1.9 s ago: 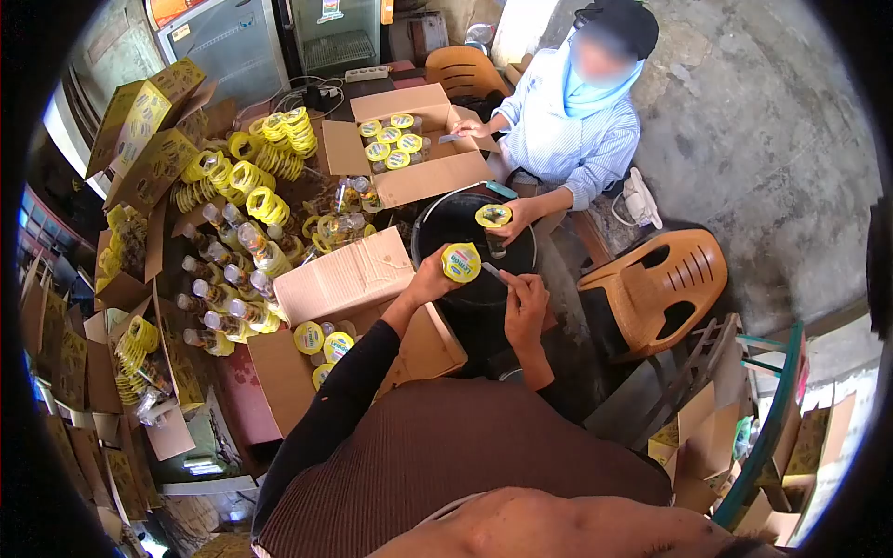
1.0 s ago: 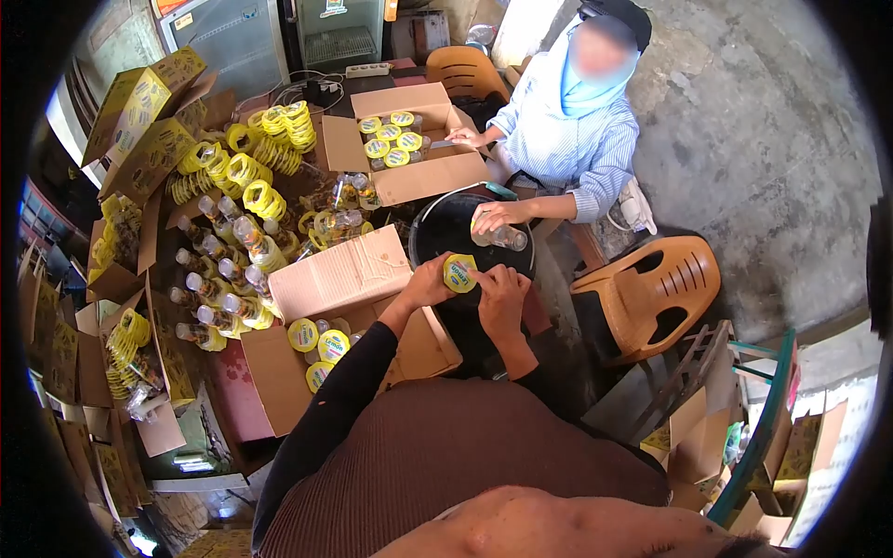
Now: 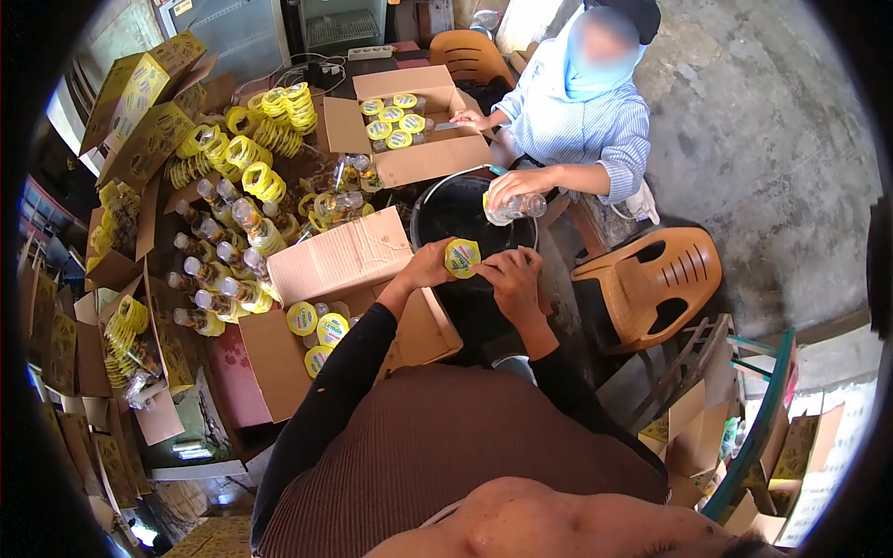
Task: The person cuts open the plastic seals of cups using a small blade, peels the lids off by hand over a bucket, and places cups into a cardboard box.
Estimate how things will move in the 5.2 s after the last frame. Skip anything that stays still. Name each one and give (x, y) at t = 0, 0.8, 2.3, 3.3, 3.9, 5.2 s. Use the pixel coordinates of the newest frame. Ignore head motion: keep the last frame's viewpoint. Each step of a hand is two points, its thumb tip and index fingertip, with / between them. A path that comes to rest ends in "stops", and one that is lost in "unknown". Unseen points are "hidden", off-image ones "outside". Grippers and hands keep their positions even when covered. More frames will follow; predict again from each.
small knife: (477, 265) (476, 256) (505, 273) (496, 269) (493, 265) (487, 264)
clear plastic cup with yellow seal: (460, 258) (462, 261) (454, 234) (443, 251) (456, 241) (439, 254)
left hand: (460, 275)/(463, 242) (461, 275)/(465, 244) (458, 245)/(452, 216) (430, 264)/(432, 237) (442, 256)/(446, 233) (426, 276)/(424, 258)
right hand: (490, 268)/(476, 262) (485, 259)/(475, 254) (518, 278)/(513, 269) (508, 277)/(502, 268) (506, 272)/(500, 262) (499, 272)/(493, 261)

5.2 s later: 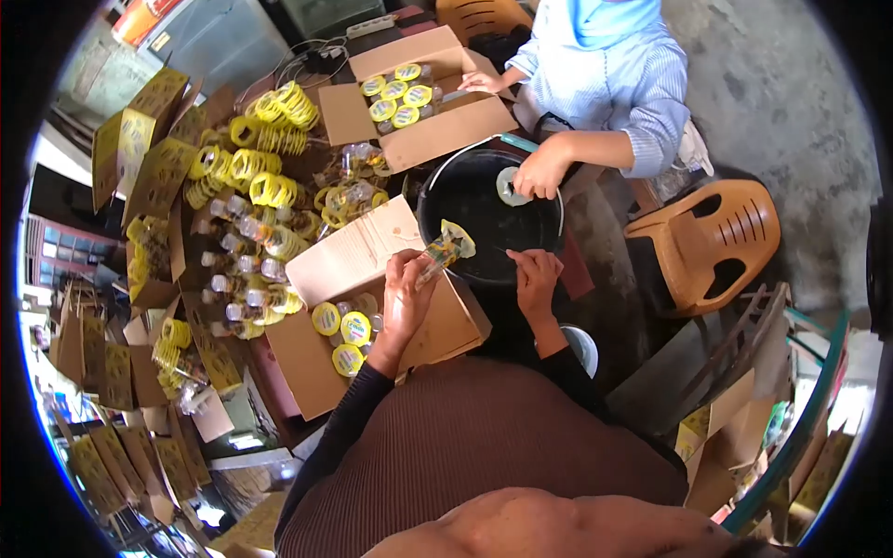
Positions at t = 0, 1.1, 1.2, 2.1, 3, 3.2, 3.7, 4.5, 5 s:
clear plastic cup with yellow seal: (444, 250) (450, 246) (441, 238) (453, 249) (454, 250) (459, 251) (453, 247) (378, 185) (378, 185)
left hand: (433, 274)/(426, 258) (438, 267)/(429, 248) (433, 261)/(421, 244) (449, 276)/(441, 249) (443, 274)/(439, 250) (451, 279)/(446, 255) (435, 274)/(427, 252) (354, 247)/(337, 240) (393, 319)/(391, 308)

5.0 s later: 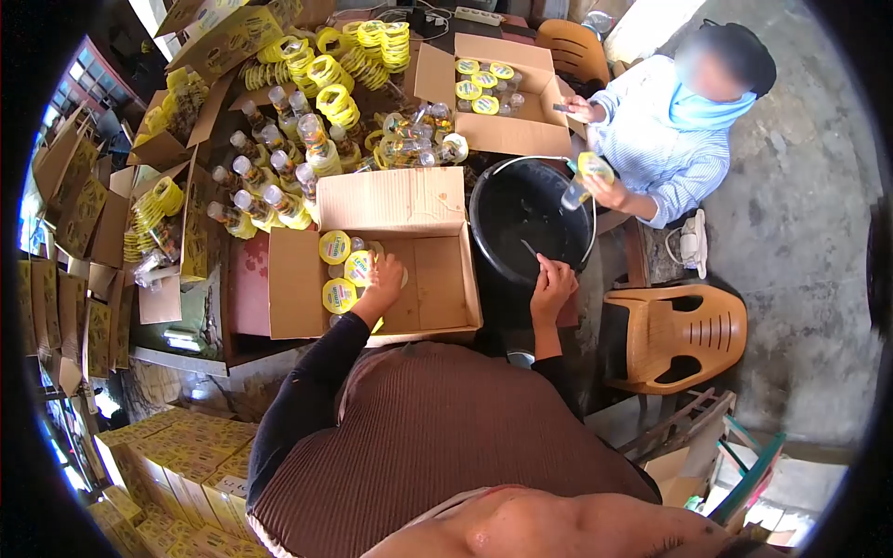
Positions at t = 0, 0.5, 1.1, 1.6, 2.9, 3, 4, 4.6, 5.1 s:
small knife: (532, 250) (526, 258) (509, 253) (473, 259) (535, 251) stops
clear plastic cup with yellow seal: (395, 275) (431, 268) (428, 271) (447, 258) (523, 245) stops
left hand: (394, 277)/(397, 266) (415, 278)/(421, 260) (433, 281)/(425, 255) (453, 272)/(446, 237) (522, 264)/(527, 230) stops
right hand: (542, 262)/(540, 251) (539, 269)/(536, 258) (524, 266)/(521, 252) (492, 272)/(484, 256) (544, 264)/(541, 246) (545, 264)/(541, 246) (546, 265)/(542, 250) (561, 275)/(556, 261) (550, 265)/(542, 254)

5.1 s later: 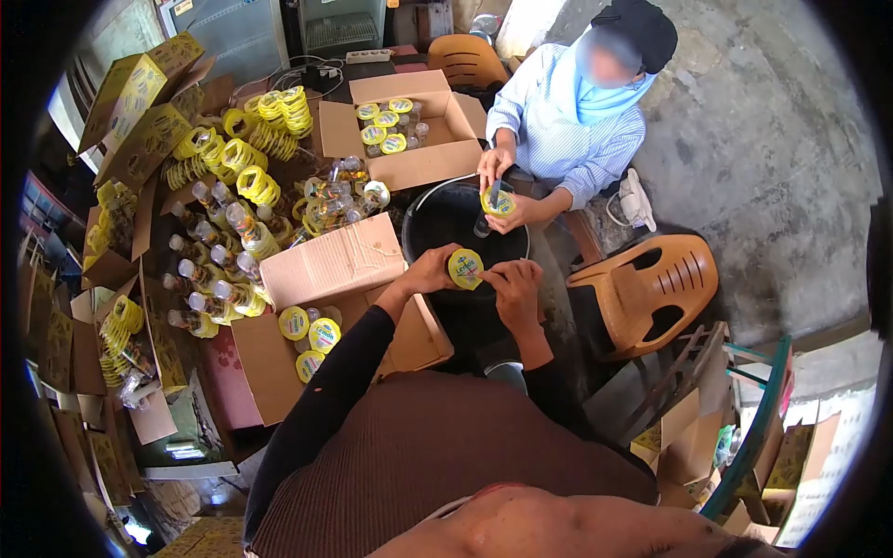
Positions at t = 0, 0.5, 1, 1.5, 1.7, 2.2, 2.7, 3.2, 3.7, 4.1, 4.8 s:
small knife: (479, 273) (470, 271) (482, 265) (515, 270) (516, 275) (498, 278) (490, 279) (483, 276) (470, 268) stops
clear plastic cup with yellow seal: (465, 268) (463, 269) (465, 270) (459, 258) (456, 248) (439, 258) (438, 264) (436, 263) (438, 262) (437, 262) (444, 263)
left hand: (464, 285)/(466, 253) (463, 285)/(468, 255) (465, 286)/(468, 257) (465, 274)/(462, 243) (466, 266)/(459, 231) (449, 270)/(437, 237) (433, 280)/(440, 232) (432, 274)/(434, 242) (425, 281)/(429, 244) (425, 277)/(423, 252) (432, 272)/(435, 249)
right hand: (493, 278)/(482, 270) (482, 271)/(472, 267) (495, 268)/(487, 262) (528, 276)/(521, 267) (527, 281)/(522, 271) (512, 285)/(507, 275) (501, 287)/(497, 277) (497, 285)/(493, 275) (483, 276)/(478, 266) stops

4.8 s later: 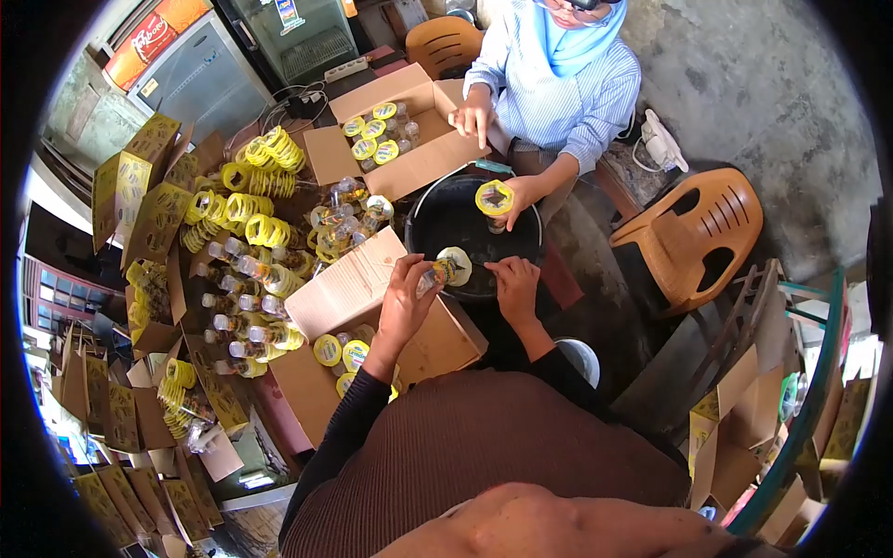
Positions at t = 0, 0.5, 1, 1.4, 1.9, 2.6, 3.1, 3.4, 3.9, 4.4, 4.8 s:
clear plastic cup with yellow seal: (445, 271) (440, 267) (441, 271) (440, 268) (443, 269) (439, 269) (420, 254) (424, 254) (338, 225) stops
left hand: (435, 282)/(431, 259) (429, 285)/(424, 264) (430, 286)/(413, 269) (425, 288)/(418, 267) (423, 293)/(423, 272) (420, 293)/(415, 270) (394, 280)/(384, 266) (403, 281)/(390, 267) (333, 237)/(314, 230) (373, 347)/(351, 331) (376, 348)/(356, 332)

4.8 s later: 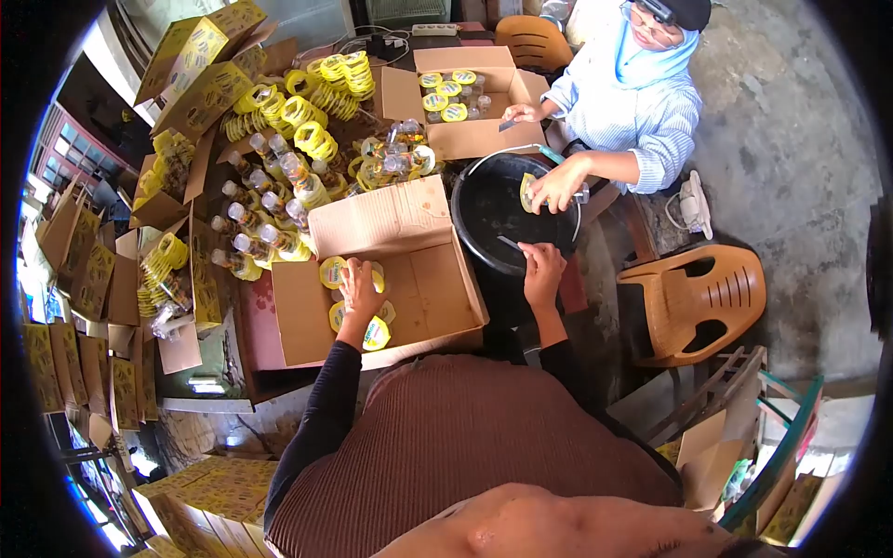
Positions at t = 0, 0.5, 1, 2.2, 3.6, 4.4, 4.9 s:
small knife: (509, 243) (509, 263) (503, 267) (500, 263) (541, 247) (521, 226) (521, 226)
clear plastic cup with yellow seal: (367, 283) (421, 289) (423, 282) (423, 296) (505, 226) stops
left hand: (382, 287)/(370, 264) (411, 290)/(409, 272) (429, 279)/(422, 264) (417, 302)/(415, 292) (516, 243)/(505, 214) stops
right hand: (528, 248)/(522, 240) (527, 271)/(523, 262) (520, 277)/(517, 268) (516, 273)/(514, 263) (554, 262)/(555, 249) (533, 238)/(526, 223) (533, 237)/(525, 224)

